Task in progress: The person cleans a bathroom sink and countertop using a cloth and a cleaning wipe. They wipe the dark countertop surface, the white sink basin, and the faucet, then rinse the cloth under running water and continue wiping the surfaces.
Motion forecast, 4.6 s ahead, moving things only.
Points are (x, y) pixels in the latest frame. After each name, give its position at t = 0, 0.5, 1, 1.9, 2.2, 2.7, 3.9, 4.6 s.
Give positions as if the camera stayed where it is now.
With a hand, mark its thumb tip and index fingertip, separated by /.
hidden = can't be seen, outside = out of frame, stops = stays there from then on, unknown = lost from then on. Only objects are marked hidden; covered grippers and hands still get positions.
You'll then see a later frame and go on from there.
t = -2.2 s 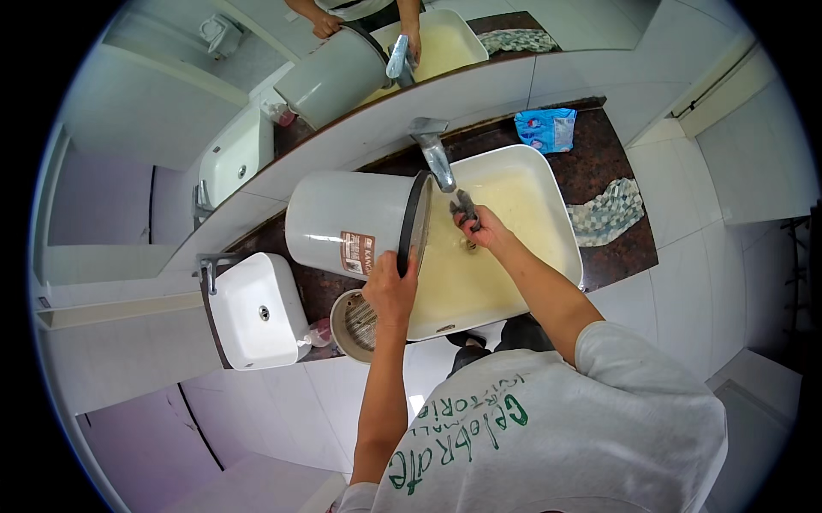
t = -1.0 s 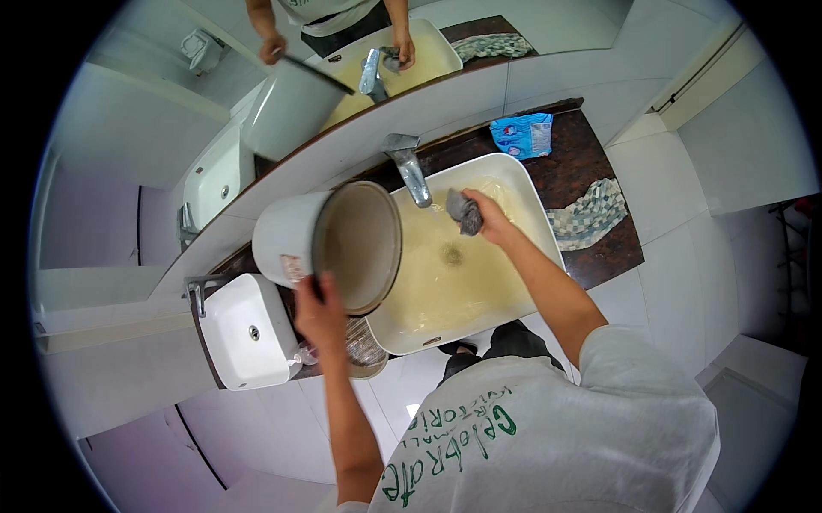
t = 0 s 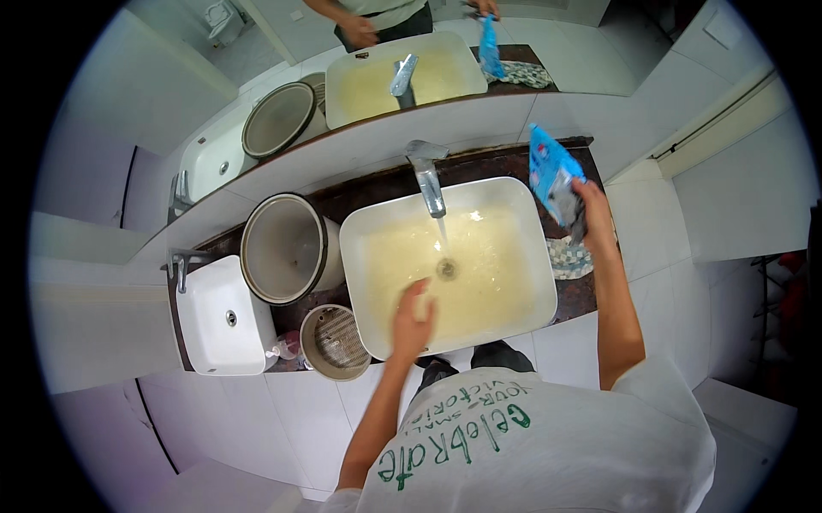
dark grey scrubbing cloth: (572, 215) (442, 298) (454, 244) (426, 257) (419, 258) (413, 250) (576, 277) (612, 288)
blue detergent bag: (554, 176) (402, 266) (368, 298) (379, 298) (376, 295) (356, 293) (567, 150) (569, 158)
checkered cloth: (570, 258) (570, 258) (570, 258) (570, 258) (570, 258) (570, 258) (570, 258) (588, 248)
left hand: (433, 302)/(425, 283) (412, 307)/(401, 292) (347, 338)/(352, 322) (335, 318)/(343, 309) (330, 313)/(338, 304) (315, 314)/(322, 304) (541, 158)/(545, 155) (566, 266)/(580, 260)
right hand: (575, 181)/(571, 189) (423, 292)/(407, 269) (462, 219)/(449, 217) (432, 243)/(422, 243) (426, 241)/(414, 244) (429, 235)/(418, 233) (595, 274)/(581, 265) (624, 289)/(618, 280)

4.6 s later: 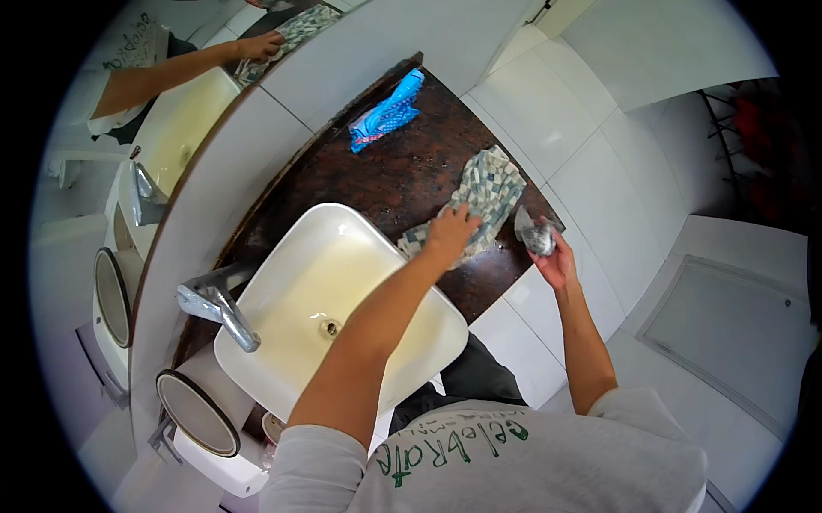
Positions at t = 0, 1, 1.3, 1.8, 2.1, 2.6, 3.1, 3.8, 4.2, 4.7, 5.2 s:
grey bin with black rim: (205, 407) (205, 407) (201, 420) outside outside outside (215, 505) (191, 494) stops
dark grey scrubbing cloth: (536, 235) (351, 340) (247, 369) (159, 334) (150, 337) (164, 305) (149, 380) (144, 379) (145, 397) (164, 364) (159, 361)
checkered cloth: (478, 203) (414, 173) (414, 173) (414, 173) (414, 173) (414, 173) hidden hidden hidden hidden hidden
left hand: (460, 239)/(476, 221) (229, 453)/(245, 441) (228, 446)/(226, 435) outside outside outside outside (219, 510)/(217, 512) (197, 443)/(181, 440) (191, 417)/(188, 415) (191, 419)/(190, 417)
right hand: (552, 229)/(539, 218) (362, 331)/(341, 313) (243, 364)/(236, 354) (159, 332)/(157, 324) (149, 335)/(145, 331) (157, 304)/(157, 296) (146, 381)/(147, 366) (139, 380)/(142, 370) (142, 394)/(146, 388) (159, 367)/(165, 356) (156, 364)/(160, 356)

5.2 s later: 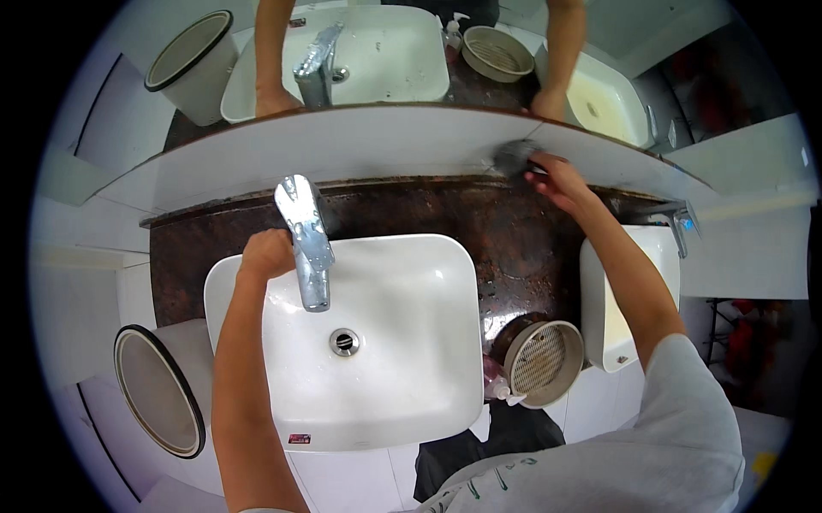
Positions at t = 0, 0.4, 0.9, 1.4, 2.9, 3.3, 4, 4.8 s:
dark grey scrubbing cloth: (515, 159) (447, 164) (394, 155) (354, 155) (577, 196) (515, 186) (582, 169) (615, 172)
left hand: (299, 256)/(287, 251) (300, 258)/(287, 251) (304, 260)/(288, 250) (312, 259)/(291, 247) (296, 268)/(277, 243) (307, 267)/(291, 242) (314, 274)/(299, 245) (300, 260)/(289, 226)
right hand: (518, 155)/(513, 156) (481, 155)/(471, 157) (433, 148)/(425, 150) (393, 150)/(386, 152) (568, 195)/(565, 191) (519, 185)/(529, 178) (583, 166)/(587, 160) (611, 164)/(620, 164)

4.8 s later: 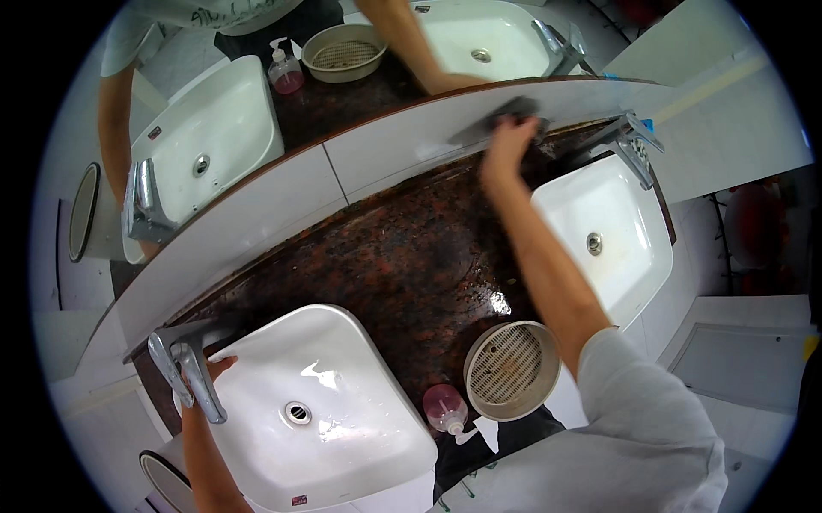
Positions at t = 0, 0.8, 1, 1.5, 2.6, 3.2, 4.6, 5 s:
dark grey scrubbing cloth: (511, 121) (502, 141) (368, 195) (513, 132) (335, 220) (408, 184) (191, 259) (251, 224)
left hand: (231, 359)/(209, 334) (229, 362)/(214, 348) (237, 354)/(225, 338) (237, 369)/(218, 345) (227, 355)/(222, 355) (243, 356)/(227, 347) (240, 355)/(227, 353) (240, 355)/(227, 356)
right hand: (499, 115)/(515, 107) (484, 166)/(478, 158) (404, 214)/(384, 206) (514, 143)/(500, 134) (338, 202)/(325, 203) (403, 181)/(386, 185) (215, 255)/(175, 263) (283, 215)/(238, 211)

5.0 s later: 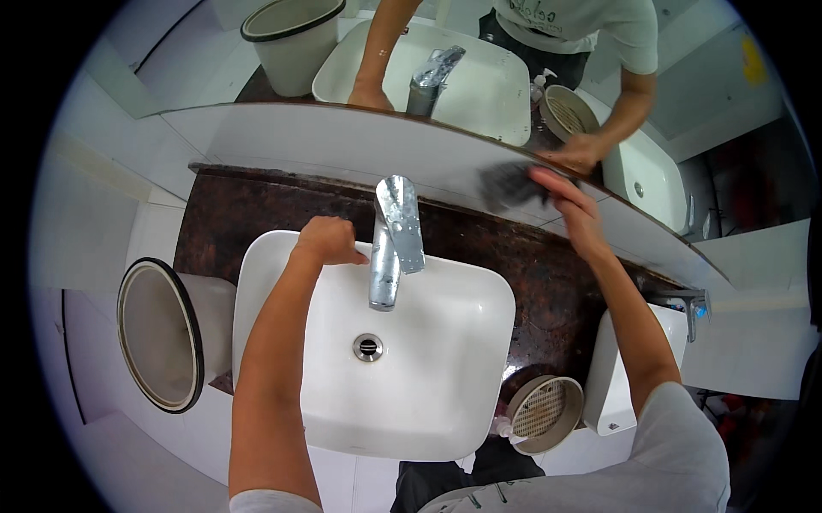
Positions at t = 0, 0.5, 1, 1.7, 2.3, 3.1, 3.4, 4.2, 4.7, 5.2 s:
dark grey scrubbing cloth: (511, 186) (433, 198) (381, 172) (539, 202) (587, 281) (559, 275) (559, 275) (569, 270) (677, 261) (678, 259)
left hand: (360, 261)/(340, 251) (357, 263)/(338, 252) (355, 259)/(338, 248) (346, 270)/(334, 243) (355, 270)/(350, 236) (313, 261)/(302, 232) (474, 300)/(463, 295) (555, 262)/(541, 266) (667, 270)/(667, 265) (662, 251)/(660, 249)
right hand: (558, 208)/(534, 176) (464, 209)/(434, 192) (430, 193)/(395, 176) (569, 222)/(551, 200) (614, 267)/(612, 261) (613, 304)/(611, 291) (665, 323)/(662, 315) (677, 306)/(676, 305) (671, 297)/(666, 295) (673, 299)/(667, 296)

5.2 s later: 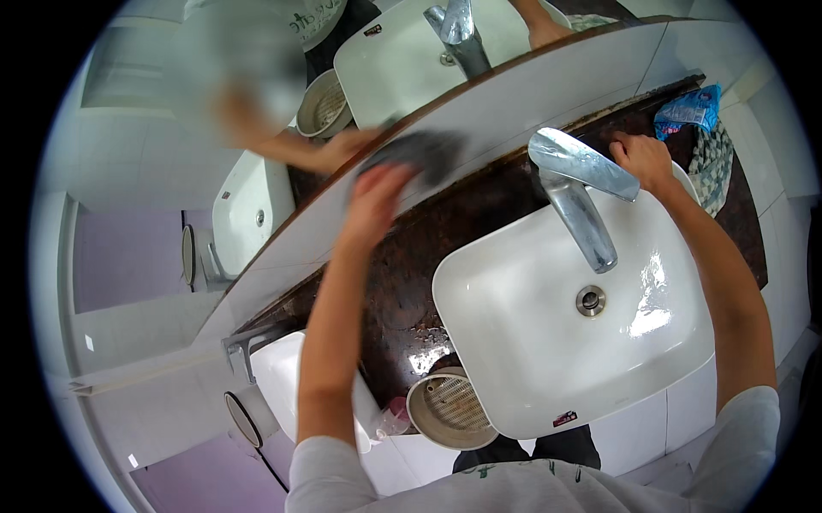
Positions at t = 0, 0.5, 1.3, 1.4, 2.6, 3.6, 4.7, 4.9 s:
dark grey scrubbing cloth: (421, 156) (321, 216) (404, 197) (412, 193) (514, 127) (675, 74) (630, 78) (706, 55)
left hand: (398, 174)/(408, 166) (305, 225)/(304, 228) (401, 199)/(410, 201) (413, 195)/(417, 199) (497, 141)/(503, 142) (647, 85)/(635, 87) (608, 74)/(600, 81) (695, 56)/(685, 59)
right hand: (616, 143)/(615, 141) (614, 147)/(618, 149) (608, 149)/(616, 159) (606, 150)/(614, 160) (606, 148)/(613, 156) (589, 178)/(592, 176) (716, 126)/(714, 136) (693, 106)/(700, 129)

